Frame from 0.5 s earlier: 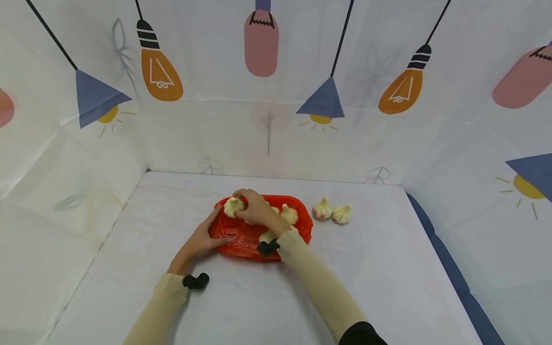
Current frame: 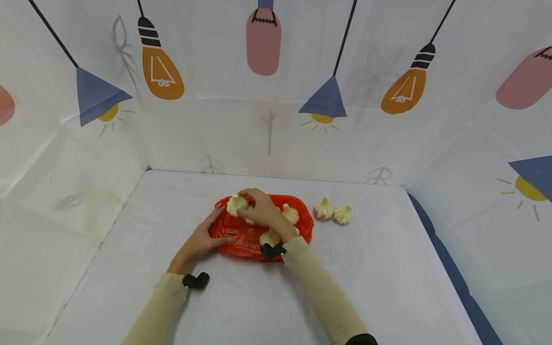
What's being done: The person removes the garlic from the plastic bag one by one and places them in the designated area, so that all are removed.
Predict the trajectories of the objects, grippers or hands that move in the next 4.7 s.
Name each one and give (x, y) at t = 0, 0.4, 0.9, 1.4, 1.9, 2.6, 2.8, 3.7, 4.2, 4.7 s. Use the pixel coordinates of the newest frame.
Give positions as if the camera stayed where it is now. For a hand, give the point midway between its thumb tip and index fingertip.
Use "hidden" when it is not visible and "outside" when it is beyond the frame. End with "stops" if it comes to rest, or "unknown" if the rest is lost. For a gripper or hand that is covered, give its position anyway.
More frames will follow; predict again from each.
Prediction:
white garlic bulb: (236, 205) (240, 202) (245, 201) (254, 202) (267, 201) (297, 197) (303, 196) (335, 200) (348, 201) (359, 204)
right hand: (236, 205) (240, 201) (247, 200) (256, 201) (271, 200) (302, 197) (308, 196) (342, 200) (356, 201) (367, 204)

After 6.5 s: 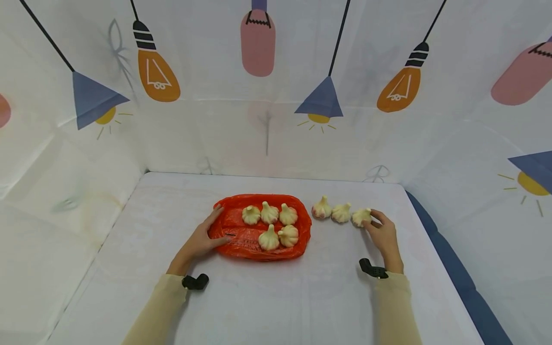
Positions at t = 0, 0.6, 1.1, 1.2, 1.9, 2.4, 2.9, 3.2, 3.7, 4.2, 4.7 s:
right hand: (370, 217) (369, 215) (368, 214) (368, 215) (373, 208) (364, 204) (340, 202) (316, 205) (285, 205) (265, 203) (250, 202)

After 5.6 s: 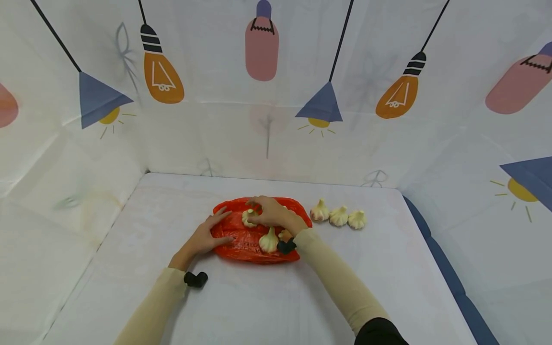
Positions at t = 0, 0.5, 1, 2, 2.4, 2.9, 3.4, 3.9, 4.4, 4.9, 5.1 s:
white garlic bulb: (249, 218) (240, 221) (238, 221) (237, 216) (241, 209) (250, 208) (262, 208) (274, 203) (289, 200) (307, 200) (314, 201)
right hand: (245, 214) (239, 220) (237, 221) (237, 216) (241, 210) (252, 209) (263, 209) (278, 205) (293, 202) (312, 200) (319, 202)

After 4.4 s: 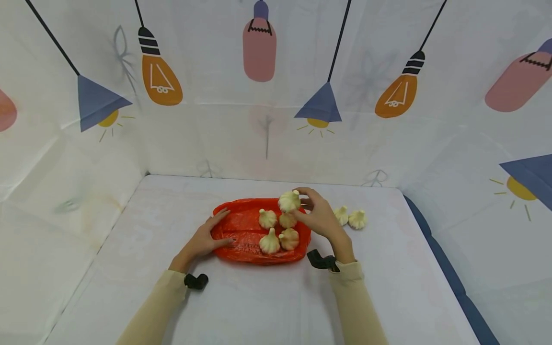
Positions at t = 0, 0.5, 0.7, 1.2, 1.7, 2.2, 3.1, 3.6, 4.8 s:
white garlic bulb: (289, 201) (307, 201) (314, 202) (333, 204) (347, 208) (361, 214) (380, 215) (381, 218) (378, 221)
right hand: (293, 203) (311, 201) (319, 203) (339, 206) (354, 211) (369, 215) (388, 217) (391, 219) (387, 223)

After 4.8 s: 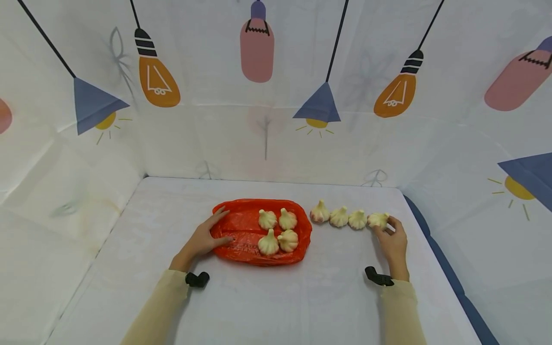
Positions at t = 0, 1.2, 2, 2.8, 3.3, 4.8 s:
right hand: (387, 223) (385, 224) (390, 219) (360, 207) (329, 210) (265, 213)

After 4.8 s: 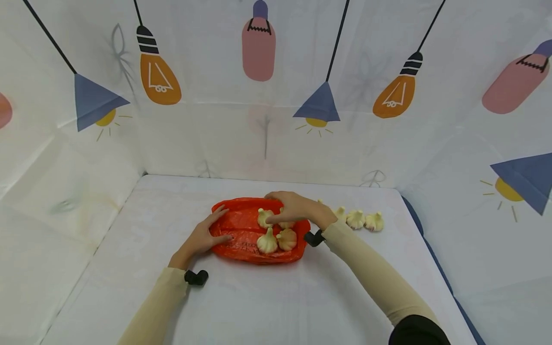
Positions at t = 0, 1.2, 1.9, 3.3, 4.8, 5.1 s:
white garlic bulb: (266, 218) (266, 218) (265, 218) (260, 210) (316, 210) (321, 216)
right hand: (264, 212) (264, 217) (264, 216) (262, 209) (323, 211) (330, 219)

